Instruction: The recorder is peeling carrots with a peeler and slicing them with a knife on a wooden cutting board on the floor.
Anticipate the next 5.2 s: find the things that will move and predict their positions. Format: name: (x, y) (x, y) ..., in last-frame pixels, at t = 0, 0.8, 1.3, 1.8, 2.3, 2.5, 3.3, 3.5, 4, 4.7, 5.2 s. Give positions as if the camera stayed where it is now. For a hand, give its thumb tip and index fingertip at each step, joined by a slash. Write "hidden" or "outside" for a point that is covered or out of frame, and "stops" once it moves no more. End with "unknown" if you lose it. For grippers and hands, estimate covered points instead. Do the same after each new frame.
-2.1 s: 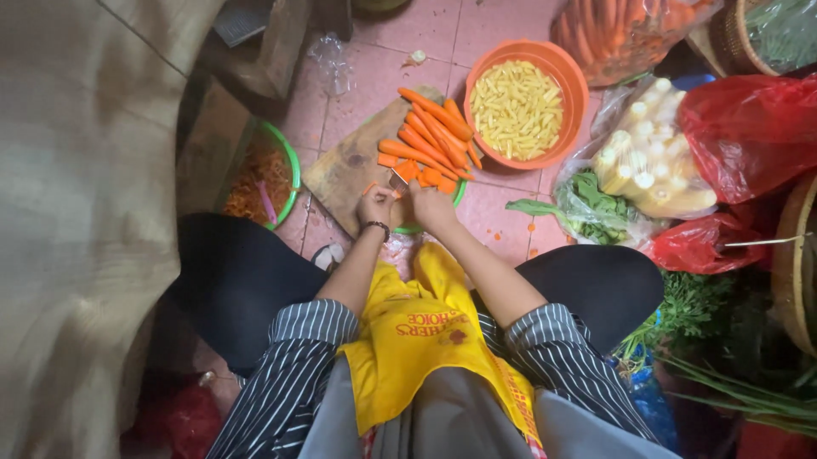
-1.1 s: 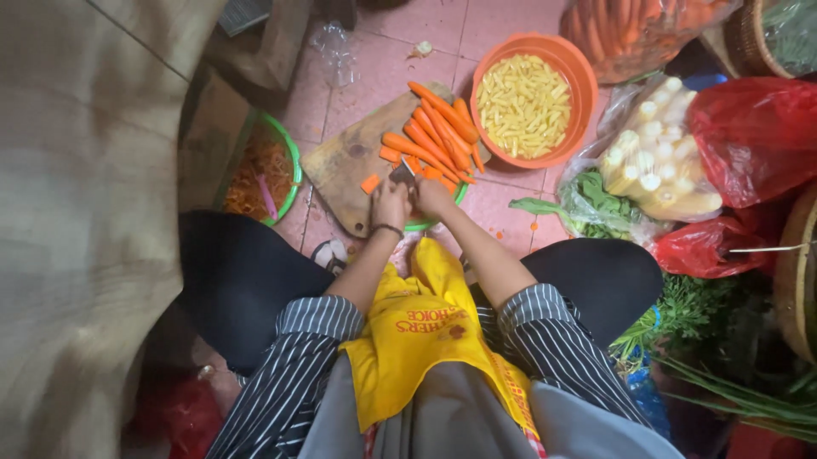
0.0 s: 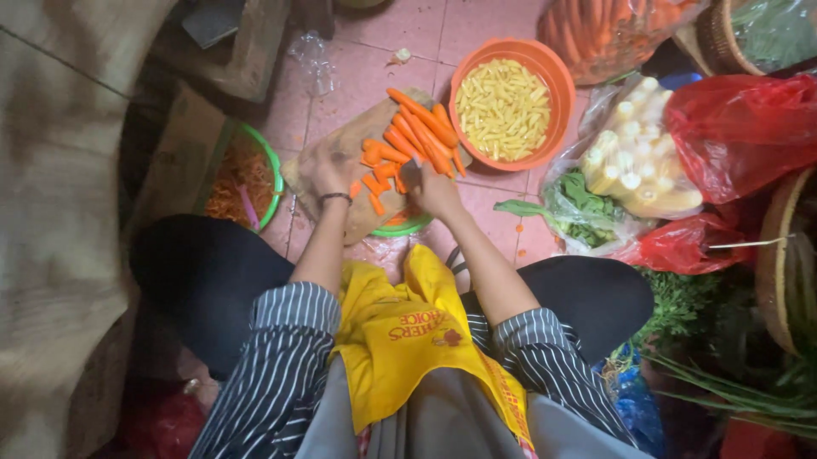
small cleaver knife: (411, 173) (388, 187) (383, 192) (390, 193) (391, 190) (387, 191) (375, 188) (379, 186) (370, 187) (406, 194) (402, 188)
carrot chunk: (355, 190) (355, 190) (355, 190) (355, 190) (365, 193) (368, 201) (368, 199) (368, 199) hidden hidden hidden
left hand: (345, 155)/(323, 144) (381, 203)/(316, 179) (381, 206)/(318, 180) (381, 207)/(324, 181) (374, 198)/(363, 186) (370, 203)/(322, 178) (373, 199)/(308, 187) (372, 200)/(308, 185) (369, 198)/(309, 185) (380, 193)/(382, 177) (375, 194)/(366, 180)
right hand: (418, 184)/(430, 166) (390, 201)/(401, 192) (385, 202)/(395, 196) (389, 201)/(400, 200) (389, 202)/(401, 196) (387, 194)/(399, 194) (380, 196)/(383, 187) (379, 192)/(388, 187) (379, 200)/(384, 195) (405, 198)/(410, 196) (397, 196)/(405, 191)

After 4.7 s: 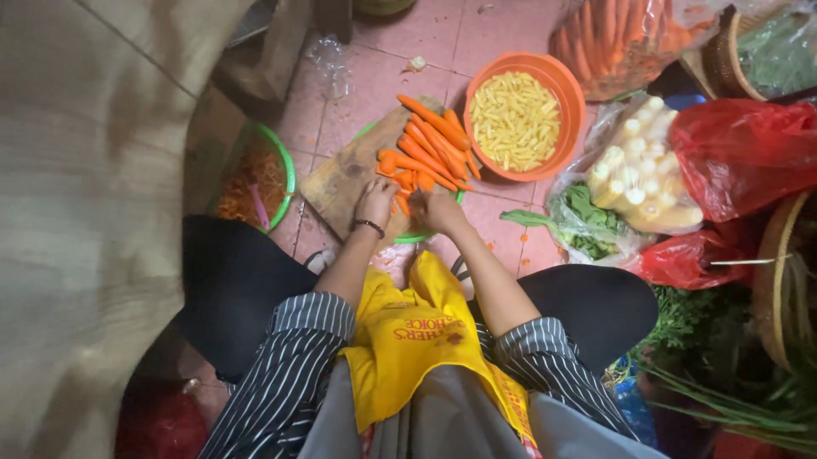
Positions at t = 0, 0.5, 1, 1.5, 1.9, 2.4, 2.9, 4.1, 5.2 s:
small cleaver knife: (416, 200) (411, 194) (401, 189) (397, 186) (403, 185) (396, 185) (435, 174) (452, 182) (402, 182)
left hand: (390, 198)/(392, 183) (383, 200)/(375, 185) (389, 197)/(388, 184) (390, 191)/(391, 190) (387, 194)/(389, 187) (391, 188)/(391, 187) (394, 192)/(393, 187) (403, 195)/(401, 181) (391, 190)/(394, 186)
right hand: (415, 204)/(419, 202) (406, 202)/(414, 197) (403, 197)/(411, 190) (401, 198)/(406, 195) (401, 194)/(411, 192) (404, 198)/(407, 194) (434, 180)/(444, 181) (454, 191)/(460, 188) (407, 189)/(409, 187)

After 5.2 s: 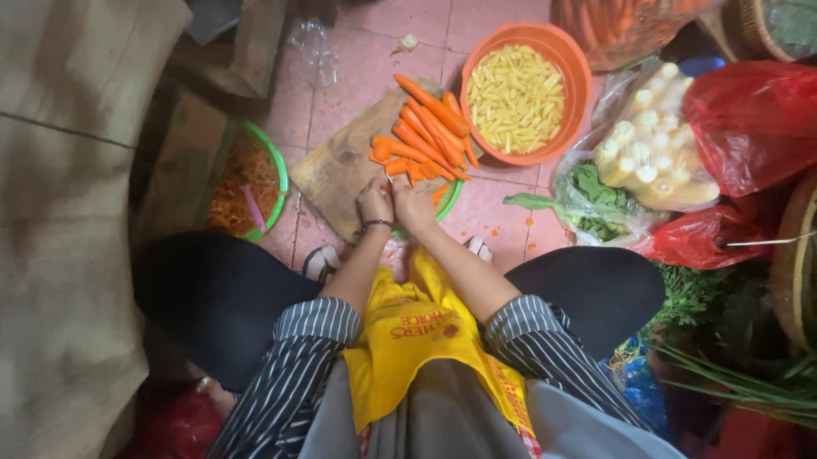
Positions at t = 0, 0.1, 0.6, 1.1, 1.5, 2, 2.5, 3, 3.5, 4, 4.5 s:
small cleaver knife: (389, 181) (386, 179) (397, 178) (390, 180) (401, 174) (458, 155) (402, 178) (389, 177) stops
left hand: (381, 188)/(383, 184) (382, 187)/(385, 186) (382, 190)/(389, 186) (387, 185)/(390, 186) (377, 172)/(384, 180) (427, 184)/(425, 169) (380, 189)/(375, 179) (381, 190)/(378, 174) (378, 190)/(380, 172) (380, 182)/(381, 171) (382, 189)/(378, 182)
right hand: (394, 189)/(397, 186) (393, 191)/(396, 187) (397, 188)/(407, 183) (397, 191)/(400, 188) (401, 178)/(413, 177) (456, 159)/(465, 152) (408, 184)/(412, 182) (390, 188)/(401, 181) stops

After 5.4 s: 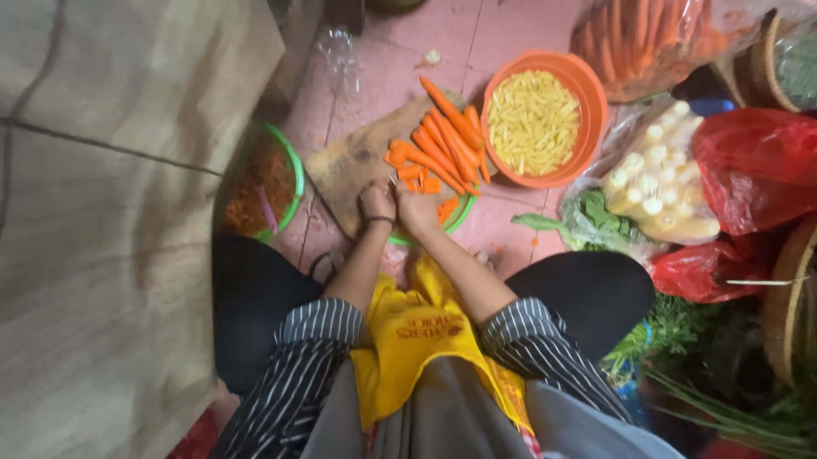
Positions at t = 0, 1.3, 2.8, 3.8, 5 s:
small cleaver knife: (393, 185) (564, 164) (479, 172) (391, 186) (448, 162)
left hand: (386, 188)/(386, 190) (421, 232)/(430, 220) (394, 198)/(393, 184) (390, 190)/(390, 191) (412, 186)/(403, 169)
right hand: (401, 192)/(403, 192) (562, 174)/(579, 169) (477, 174)/(487, 165) (402, 198)/(404, 190) (445, 172)/(455, 168)

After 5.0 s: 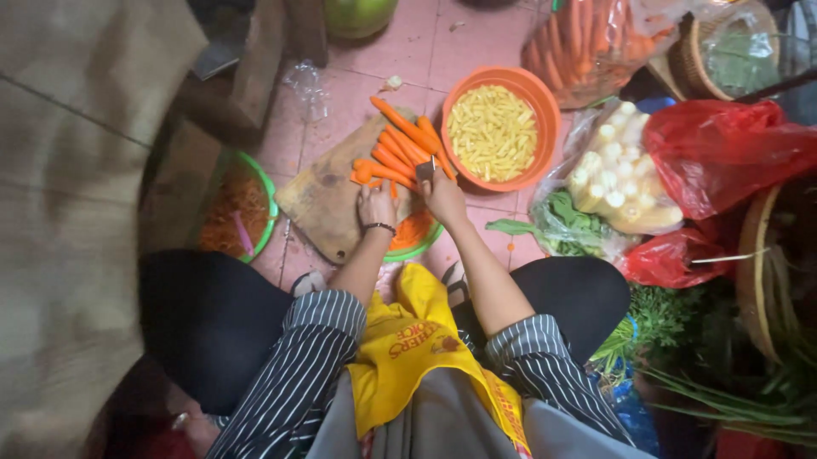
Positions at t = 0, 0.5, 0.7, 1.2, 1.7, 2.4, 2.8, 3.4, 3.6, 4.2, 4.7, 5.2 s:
small cleaver knife: (426, 171) (383, 212) (388, 189) (382, 191) (381, 195) (436, 165) (407, 177) (390, 189) (380, 190) (376, 189) (457, 132) (528, 141)
carrot chunk: hidden (359, 191) (373, 202) (374, 201) (376, 206) hidden hidden hidden hidden hidden hidden hidden
left hand: (396, 199)/(386, 184) (360, 198)/(356, 188) (370, 208)/(372, 196) (375, 205)/(374, 197) (374, 202)/(374, 200) (410, 191)/(406, 185) (365, 176)/(371, 168) (363, 183)/(364, 188) (367, 196)/(367, 191) (370, 191)/(371, 190) (398, 203)/(386, 182) (414, 213)/(416, 196)
right hand: (424, 181)/(434, 176) (390, 218)/(392, 207) (395, 202)/(400, 195) (385, 204)/(394, 194) (385, 202)/(393, 186) (436, 172)/(448, 165) (408, 189)/(415, 181) (396, 197)/(400, 185) (389, 200)/(393, 189) (385, 199)/(387, 194) (461, 142)/(471, 133) (527, 146)/(541, 143)

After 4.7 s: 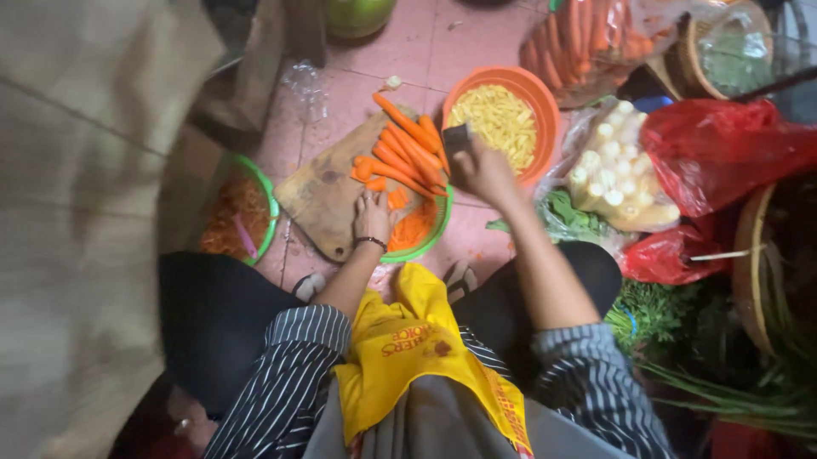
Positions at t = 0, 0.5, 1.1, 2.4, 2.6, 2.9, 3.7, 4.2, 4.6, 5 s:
small cleaver knife: (457, 145) (528, 157) (537, 151) (460, 181) (416, 202) (396, 211) (392, 212) (397, 208) (396, 205) (391, 211)
green basket of cut carrots: (414, 226) (414, 226) (417, 230) (425, 240) stops
carrot chunk: hidden (369, 188) (369, 188) (377, 226) (384, 222) (388, 222) (387, 219) (395, 219) (394, 221) hidden
left hand: (396, 212)/(385, 191) (412, 223)/(415, 205) (416, 257)/(410, 253) (376, 224)/(373, 218) (381, 224)/(377, 216) (385, 224)/(380, 217) (388, 220)/(386, 216) stops
right hand: (461, 156)/(471, 147) (527, 163)/(542, 159) (536, 161)/(551, 153) (462, 195)/(468, 177) (412, 213)/(424, 203) (402, 222)/(405, 215) (403, 222)/(405, 215) (404, 219)/(400, 205) (407, 224)/(407, 213) (403, 226)/(404, 218)

